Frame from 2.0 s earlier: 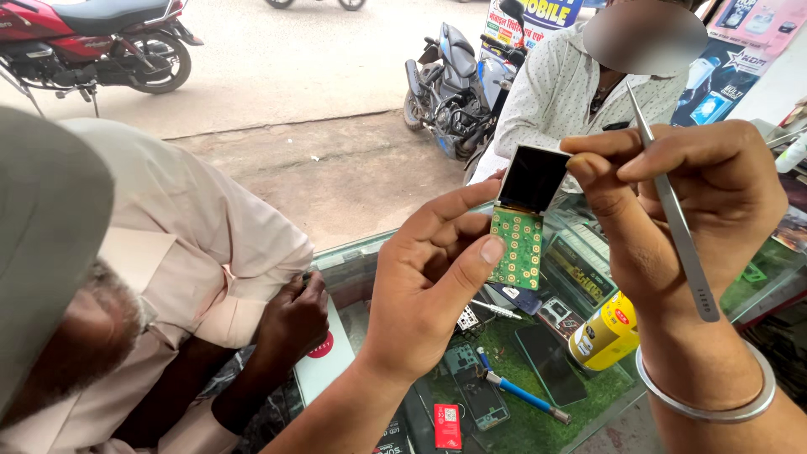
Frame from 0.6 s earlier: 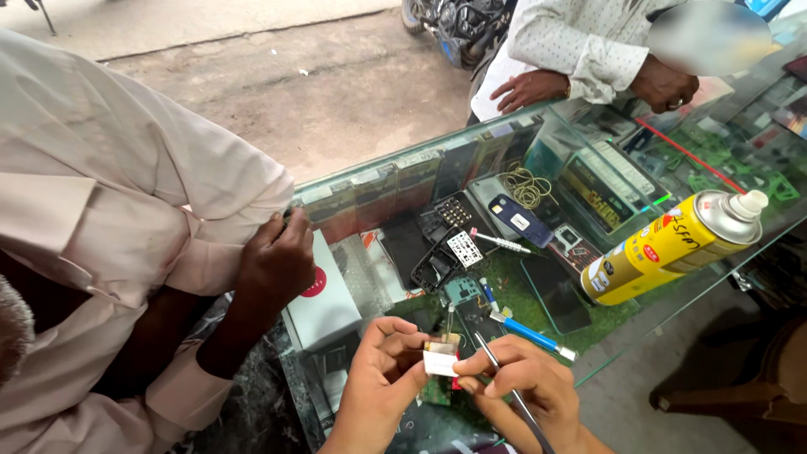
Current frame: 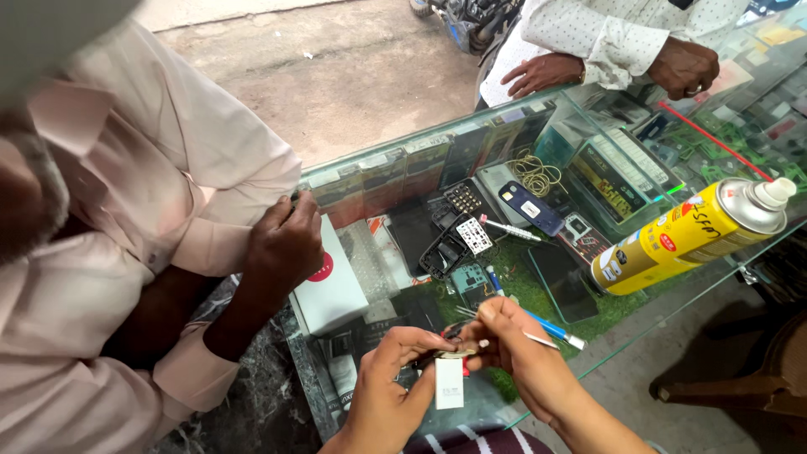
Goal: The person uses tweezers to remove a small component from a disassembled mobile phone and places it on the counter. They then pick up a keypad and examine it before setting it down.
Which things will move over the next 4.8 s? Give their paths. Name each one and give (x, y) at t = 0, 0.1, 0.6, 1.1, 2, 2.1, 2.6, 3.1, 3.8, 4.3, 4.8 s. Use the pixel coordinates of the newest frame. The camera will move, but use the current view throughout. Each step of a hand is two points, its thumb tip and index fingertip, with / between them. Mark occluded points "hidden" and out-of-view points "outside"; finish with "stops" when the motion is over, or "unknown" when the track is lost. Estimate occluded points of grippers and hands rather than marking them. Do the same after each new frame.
green phone circuit board with screen: (450, 370) (454, 375) (451, 375) (453, 375) (440, 360) (440, 361) (440, 357) (445, 353) (432, 362) (450, 362) (475, 347)
metal tweezers: (511, 328) (515, 321) (523, 301) (491, 307) (514, 328) (512, 329) (511, 323) (511, 328) (503, 338) (517, 350) (547, 344)
left hand: (439, 364)/(434, 341) (445, 370)/(442, 347) (441, 368)/(435, 336) (442, 371)/(433, 326) (431, 356)/(429, 309) (432, 355)/(431, 310) (431, 354)/(434, 316) (433, 357)/(428, 315) (428, 345)/(427, 318) (436, 351)/(430, 320) (460, 268)/(445, 202)
right hand: (490, 309)/(482, 321) (486, 307)/(481, 315) (486, 321)/(491, 286) (453, 319)/(460, 295) (469, 323)/(489, 299) (465, 328)/(486, 303) (468, 324)/(489, 301) (465, 321)/(481, 312) (464, 333)/(475, 325) (468, 350)/(498, 332) (499, 338)/(529, 324)

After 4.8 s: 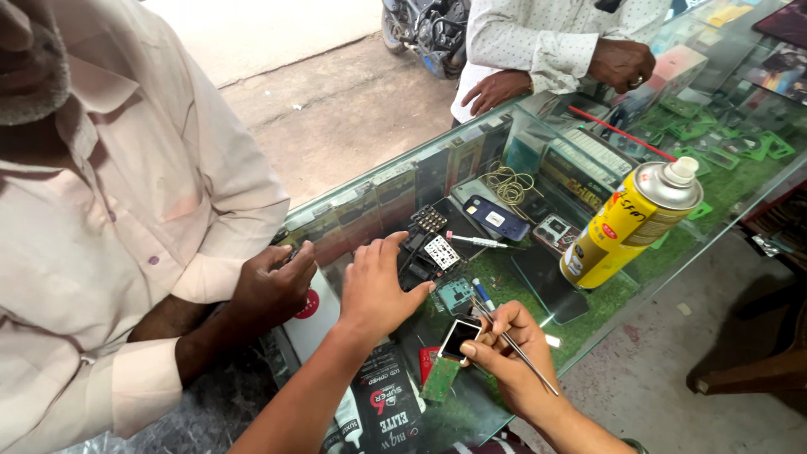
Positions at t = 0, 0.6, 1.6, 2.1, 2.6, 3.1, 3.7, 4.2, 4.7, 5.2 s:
green phone circuit board with screen: (450, 359) (449, 357) (496, 348) (431, 355) (421, 352) (423, 355) (420, 356) (419, 356) (416, 354) (416, 361)
metal tweezers: (516, 347) (514, 346) (480, 313) (490, 330) (476, 327) (479, 331) (480, 342) (470, 347) (470, 354) (482, 386)
black phone housing: (417, 265) hidden (414, 338) (413, 348) (420, 346) (415, 346) (420, 350) (420, 349) (417, 350) (413, 345)
left hand: (428, 287)/(404, 229) (408, 267)/(419, 225) (430, 373)/(411, 322) (392, 342)/(422, 314) (393, 341)/(420, 317) (391, 341)/(419, 315) (394, 341)/(416, 312) (413, 370)/(416, 313) (411, 369)/(410, 311) (382, 340)/(409, 310)
right hand: (471, 348)/(498, 330) (469, 346)/(495, 330) (501, 325)/(492, 310) (446, 340)/(469, 320) (438, 338)/(457, 318) (442, 343)/(459, 323) (434, 347)/(456, 330) (430, 349)/(451, 327) (428, 353)/(451, 333) (436, 386)/(461, 373)

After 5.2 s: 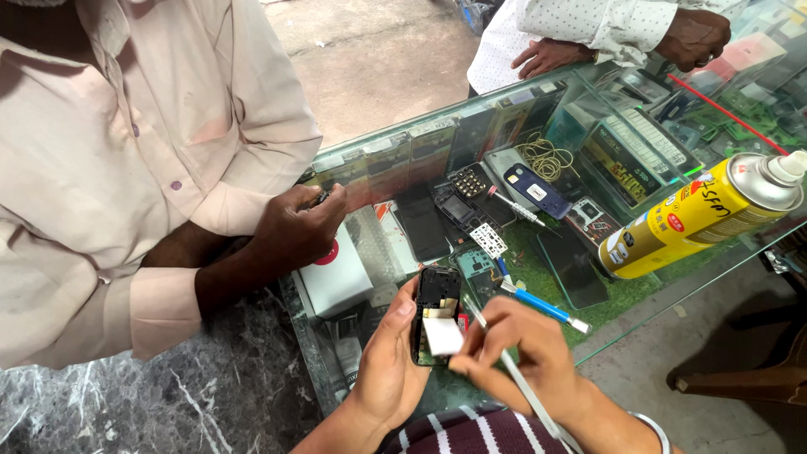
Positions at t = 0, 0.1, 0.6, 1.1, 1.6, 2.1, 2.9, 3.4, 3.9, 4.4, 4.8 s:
metal tweezers: (512, 368) (512, 364) (518, 310) (518, 306) (517, 308) (520, 308) (507, 317) (508, 317) (521, 336) (512, 341) (508, 316)
left hand: (406, 303)/(436, 275) (409, 304)/(436, 277) (421, 303)/(442, 280) (421, 302)/(444, 280) (420, 301)/(443, 280) (443, 316)/(445, 282) (441, 315)/(446, 288) (426, 304)/(441, 291) (437, 321)/(445, 303) (432, 315)/(440, 310) (430, 307)/(444, 300)
right hand: (460, 360)/(491, 351) (466, 350)/(490, 348) (468, 292)/(492, 284) (468, 292)/(491, 284) (469, 294)/(492, 288) (472, 296)/(497, 289) (459, 299)/(480, 296) (455, 308)/(481, 292) (468, 329)/(497, 315) (460, 319)/(494, 323) (459, 309)/(481, 301)

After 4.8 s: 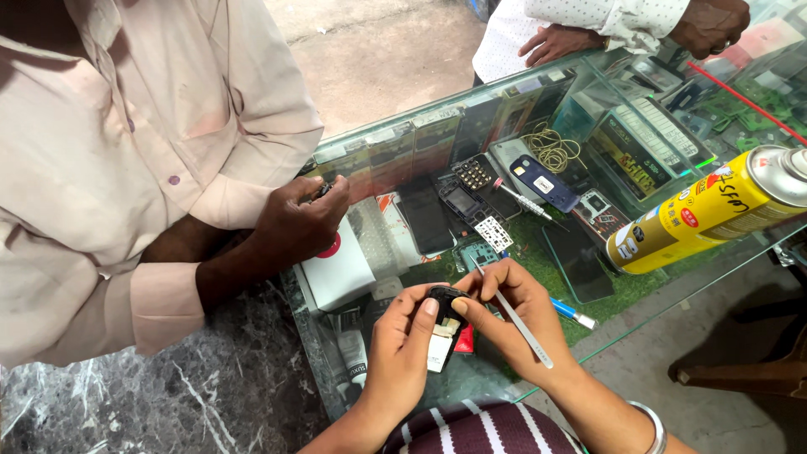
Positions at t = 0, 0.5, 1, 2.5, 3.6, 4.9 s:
green phone circuit board with screen: (440, 342) (444, 346) (443, 336) (449, 316) (447, 297) (454, 292)
metal tweezers: (513, 314) (503, 319) (517, 304) (504, 339) (529, 316) (519, 313)
black phone housing: (441, 323) (444, 328) (447, 316) (450, 297) (447, 292) (454, 287)
left hand: (433, 304)/(447, 296) (437, 311)/(438, 310) (429, 306)/(449, 294) (429, 315)/(443, 271) (427, 303)/(437, 265) (439, 325)/(440, 270)
right hand: (463, 306)/(485, 298) (454, 313)/(484, 306) (464, 290)/(493, 289) (459, 353)/(490, 331) (485, 305)/(503, 298) (471, 319)/(498, 299)

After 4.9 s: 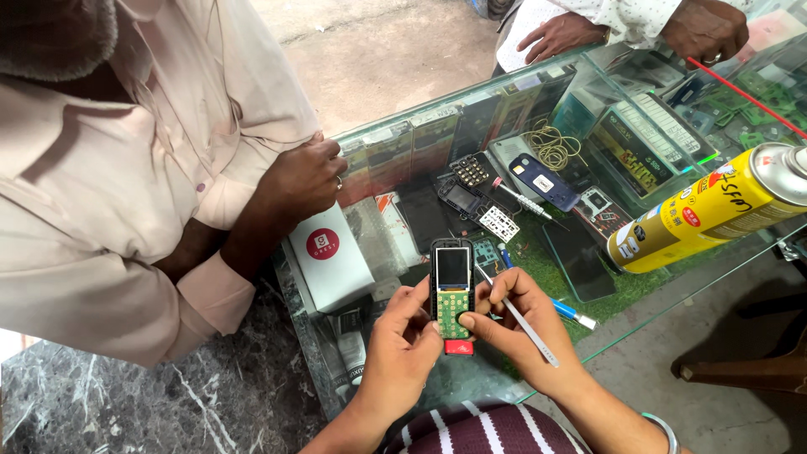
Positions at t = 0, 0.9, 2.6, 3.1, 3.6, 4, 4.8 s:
green phone circuit board with screen: (453, 294) (455, 295) (432, 299) (433, 298) (433, 288) (429, 273) (409, 262)
metal tweezers: (518, 315) (526, 318) hidden hidden (536, 244) (542, 240) (530, 282)
black phone housing: (453, 289) (455, 290) (433, 295) (433, 294) (431, 286) (428, 271) (409, 258)
white perforated keypad sheet: (499, 223) (499, 223) (499, 223) (499, 223) (499, 221) (499, 223) (466, 265)
left hand: (437, 328)/(438, 272) (453, 326)/(442, 281) (427, 309)/(427, 282) (428, 308)/(427, 277) (433, 307)/(415, 259) (428, 291)/(406, 235) (412, 289)/(397, 268)

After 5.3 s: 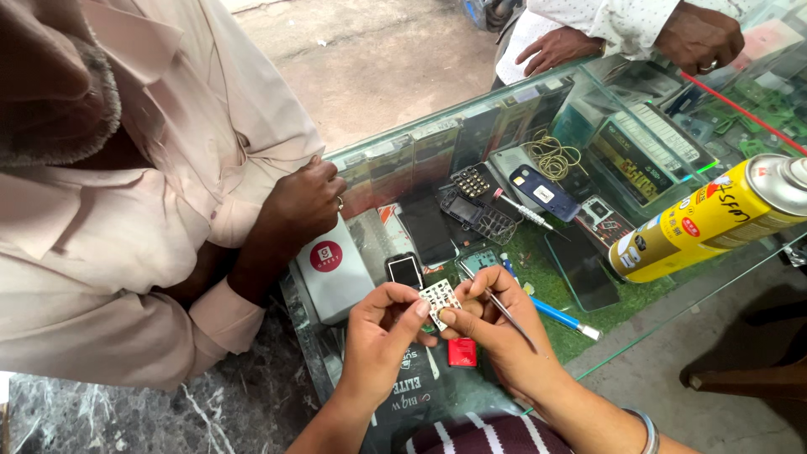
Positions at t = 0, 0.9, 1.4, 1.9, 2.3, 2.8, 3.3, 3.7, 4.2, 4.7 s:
metal tweezers: (499, 306) (527, 343) (531, 340) (562, 337) (623, 283) (569, 265) (577, 268) (571, 269) stops
right hand: (453, 310)/(473, 292) (477, 323)/(493, 318) (484, 320)/(503, 314) (532, 307)/(516, 281) (580, 270)/(565, 263) (541, 264)/(546, 259) (544, 268)/(550, 266) (539, 270)/(547, 268) stops

